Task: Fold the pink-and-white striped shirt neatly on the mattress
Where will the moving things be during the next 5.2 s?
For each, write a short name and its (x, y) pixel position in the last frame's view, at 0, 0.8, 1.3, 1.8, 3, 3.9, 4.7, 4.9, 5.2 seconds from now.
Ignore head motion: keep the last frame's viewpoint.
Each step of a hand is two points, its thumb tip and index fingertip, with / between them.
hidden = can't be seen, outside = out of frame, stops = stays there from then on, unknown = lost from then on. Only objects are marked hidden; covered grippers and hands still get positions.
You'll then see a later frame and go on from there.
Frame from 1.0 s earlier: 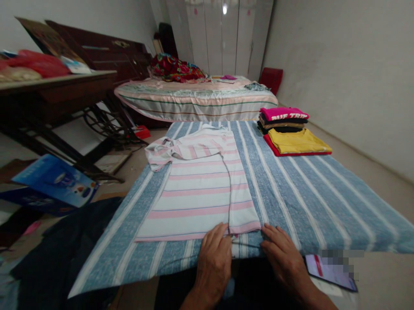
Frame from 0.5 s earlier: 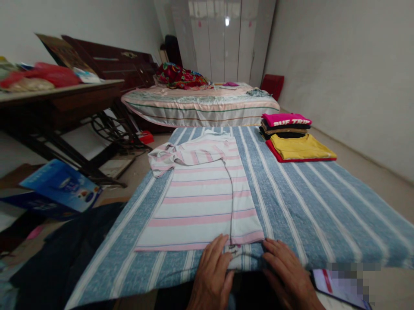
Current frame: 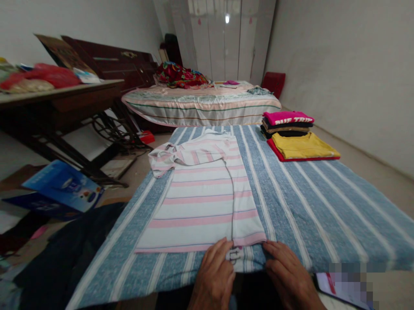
pink-and-white striped shirt: (202, 188) (201, 188) (201, 188) (201, 188) (198, 178) (202, 173) (204, 170) stops
right hand: (274, 271)/(265, 268) (255, 256)/(248, 239) (250, 253)/(242, 245) unknown

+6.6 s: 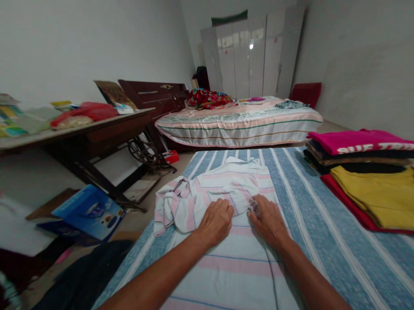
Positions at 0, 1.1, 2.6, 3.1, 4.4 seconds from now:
left hand: (229, 219)/(231, 218) (248, 206)/(247, 209) (254, 215)/(256, 215) (220, 224)/(225, 223) (247, 206)/(240, 194)
right hand: (252, 213)/(252, 200) (258, 213)/(252, 213) (264, 211)/(256, 205) (257, 209)/(254, 210) (258, 210)/(254, 210)

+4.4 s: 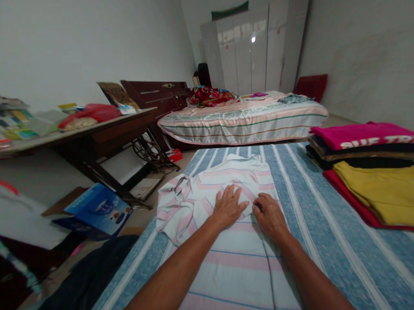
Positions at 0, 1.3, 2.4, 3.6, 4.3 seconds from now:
pink-and-white striped shirt: (230, 229) (232, 227) (230, 229) (225, 242) (223, 243)
left hand: (247, 203)/(241, 191) (244, 178)/(243, 177) (222, 190)/(221, 189) (182, 215)/(178, 217) (131, 251)/(125, 257)

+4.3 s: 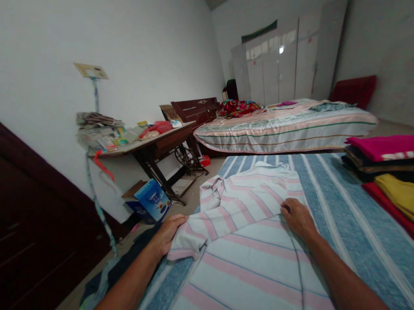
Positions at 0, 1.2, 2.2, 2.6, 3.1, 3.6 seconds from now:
left hand: (191, 219)/(186, 222) (210, 239)/(214, 239) (262, 220)/(258, 206) (262, 216)/(258, 207) (275, 200)/(267, 189) (276, 199)/(267, 191)

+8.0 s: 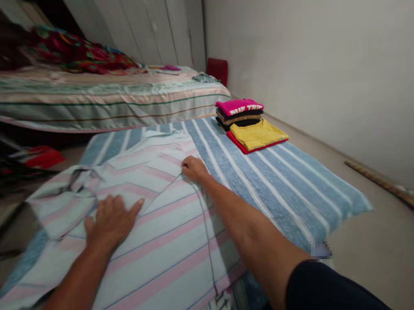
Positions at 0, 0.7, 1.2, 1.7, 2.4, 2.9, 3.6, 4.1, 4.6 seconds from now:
pink-and-white striped shirt: (155, 207) (164, 217) (169, 216) (163, 216) (158, 210) (168, 208) (162, 212) (167, 217) (169, 218)
right hand: (185, 167)/(182, 168) (186, 174)/(182, 176) (187, 177)/(185, 178) (184, 176)/(183, 178) (157, 154)/(159, 156) (157, 154)/(160, 155) (178, 184)/(176, 182) (227, 305)/(213, 302) (214, 301)/(207, 309)

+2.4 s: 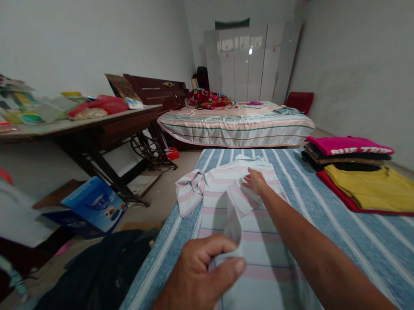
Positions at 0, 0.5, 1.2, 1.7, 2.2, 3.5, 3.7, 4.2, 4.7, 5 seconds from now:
pink-and-white striped shirt: (239, 220) (237, 220) (245, 224) (246, 232) (247, 234) (243, 236) (243, 236) (242, 226) stops
right hand: (247, 169)/(247, 171) (246, 169)/(246, 170) (270, 206)/(266, 203) outside outside (279, 265)/(278, 233) (269, 243)/(269, 218) (263, 230)/(261, 211) (250, 208)/(252, 193) (246, 198)/(246, 185)

